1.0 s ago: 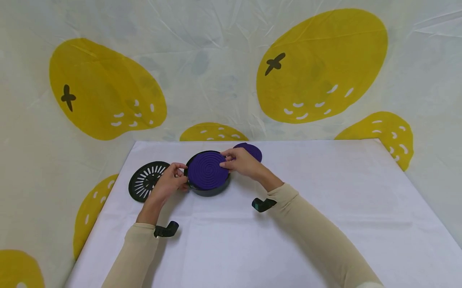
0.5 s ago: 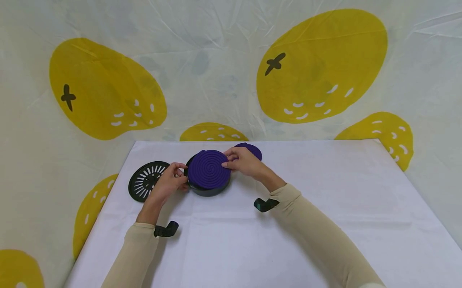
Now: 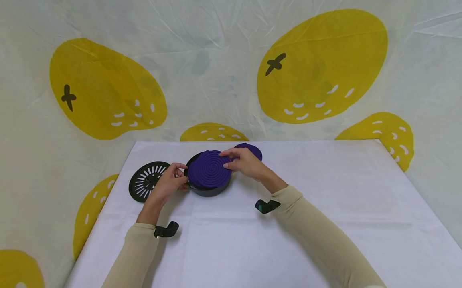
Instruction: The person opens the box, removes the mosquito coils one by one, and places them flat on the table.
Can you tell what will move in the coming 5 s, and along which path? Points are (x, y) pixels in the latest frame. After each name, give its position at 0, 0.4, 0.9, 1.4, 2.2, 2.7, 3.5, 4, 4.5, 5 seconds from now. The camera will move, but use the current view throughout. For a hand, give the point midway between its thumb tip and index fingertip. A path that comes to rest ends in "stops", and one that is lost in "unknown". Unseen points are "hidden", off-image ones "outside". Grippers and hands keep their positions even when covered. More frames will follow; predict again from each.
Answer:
purple spiral mosquito coil: (212, 168) (213, 167) (216, 166) (222, 164) (236, 163) (244, 161) (254, 159) (259, 157) (265, 155) (270, 154)
right hand: (226, 162) (227, 164) (230, 162) (236, 161) (250, 159) (258, 157) (268, 156) (274, 154) (279, 152) (285, 150)

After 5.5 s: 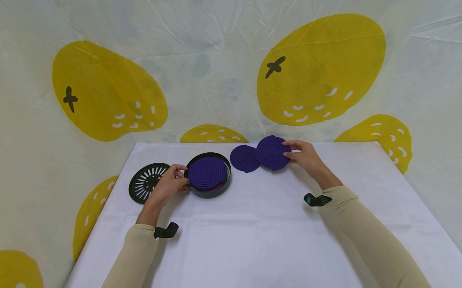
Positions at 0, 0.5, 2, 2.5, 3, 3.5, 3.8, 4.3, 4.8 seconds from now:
right hand: (289, 149) (293, 149) (295, 152) (294, 152) (287, 151) (278, 152) (271, 153) (259, 153) (249, 155)

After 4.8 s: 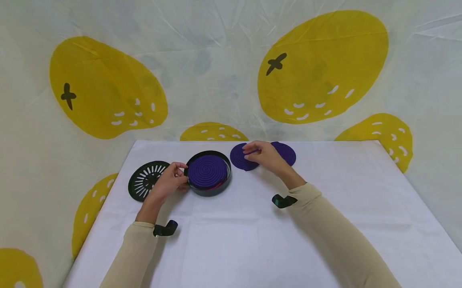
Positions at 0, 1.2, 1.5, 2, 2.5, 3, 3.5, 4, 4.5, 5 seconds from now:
right hand: (249, 153) (230, 156) (226, 159) (222, 161) (223, 160) (221, 162) (217, 165) (218, 165) (221, 164) (223, 163)

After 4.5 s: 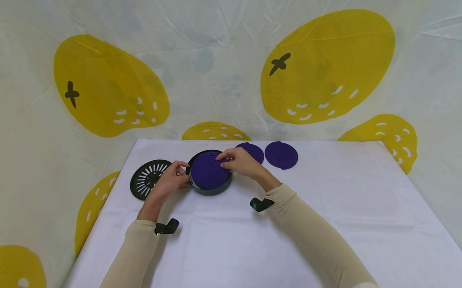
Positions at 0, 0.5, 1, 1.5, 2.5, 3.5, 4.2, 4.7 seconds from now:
purple spiral mosquito coil: (210, 170) (212, 168) (214, 166) (218, 163) (233, 160) (253, 159) (265, 157) (275, 157)
right hand: (223, 164) (225, 162) (227, 161) (231, 160) (247, 154) (268, 155) (280, 153) (290, 152)

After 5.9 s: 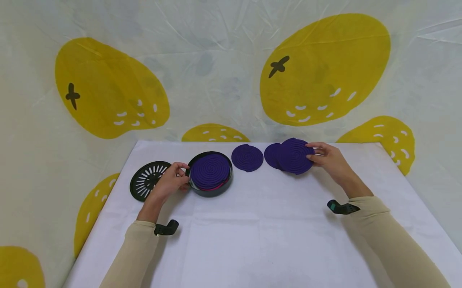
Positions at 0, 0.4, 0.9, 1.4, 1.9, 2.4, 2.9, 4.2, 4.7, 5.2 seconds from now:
purple spiral mosquito coil: (296, 156) (303, 155) (311, 154) (316, 155) stops
right hand: (313, 152) (320, 151) (328, 149) (334, 150) (335, 151) (335, 150) (336, 152) (298, 143) (278, 147) (265, 150)

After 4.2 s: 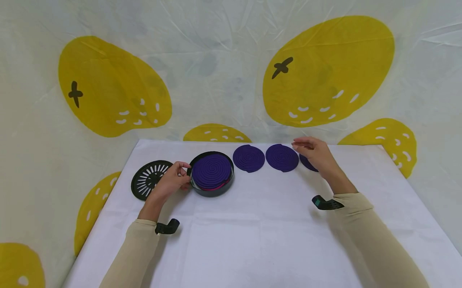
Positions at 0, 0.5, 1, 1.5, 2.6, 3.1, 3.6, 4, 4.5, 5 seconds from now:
right hand: (299, 144) (280, 148) (266, 151) (254, 153) (226, 161) (215, 166) (217, 166) (221, 164) (220, 167) (226, 162)

